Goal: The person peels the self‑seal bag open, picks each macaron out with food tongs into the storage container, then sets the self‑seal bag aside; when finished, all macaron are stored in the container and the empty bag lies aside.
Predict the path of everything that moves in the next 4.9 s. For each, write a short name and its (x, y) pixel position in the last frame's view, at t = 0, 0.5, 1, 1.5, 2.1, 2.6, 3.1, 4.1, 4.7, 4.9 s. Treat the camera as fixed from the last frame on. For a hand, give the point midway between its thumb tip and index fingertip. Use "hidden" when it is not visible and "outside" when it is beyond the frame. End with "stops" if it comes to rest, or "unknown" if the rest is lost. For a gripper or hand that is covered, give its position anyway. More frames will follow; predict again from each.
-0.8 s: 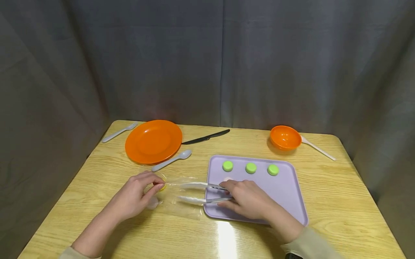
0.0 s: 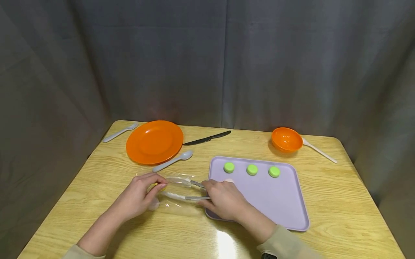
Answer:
white and metal food tongs: (191, 191) (187, 192) (200, 191) (235, 188) (277, 192) (284, 199) (259, 191) (206, 192) (188, 196) (185, 198)
yellow macaron: (163, 188) (162, 189) (171, 186) (205, 180) (246, 181) (253, 187) stops
right hand: (202, 192) (197, 192) (211, 193) (243, 190) (283, 196) (290, 201) (268, 194) (216, 190) (199, 193) (197, 194)

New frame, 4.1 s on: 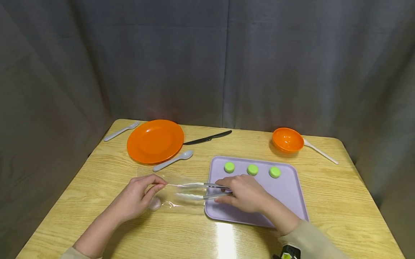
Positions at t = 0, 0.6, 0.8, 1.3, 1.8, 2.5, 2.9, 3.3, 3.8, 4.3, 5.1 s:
white and metal food tongs: (206, 191) (187, 196) (184, 198) (183, 196) (200, 192) (245, 188) (277, 190) (305, 195) (310, 202) (313, 202) (339, 189)
pale pink macaron: (154, 204) (154, 204) (154, 204) (155, 202) (173, 193) (214, 184) (245, 181) (269, 181) (278, 189) stops
right hand: (216, 189) (199, 192) (197, 193) (196, 193) (214, 189) (256, 189) (286, 194) (310, 199) (317, 205) (318, 206) (338, 200)

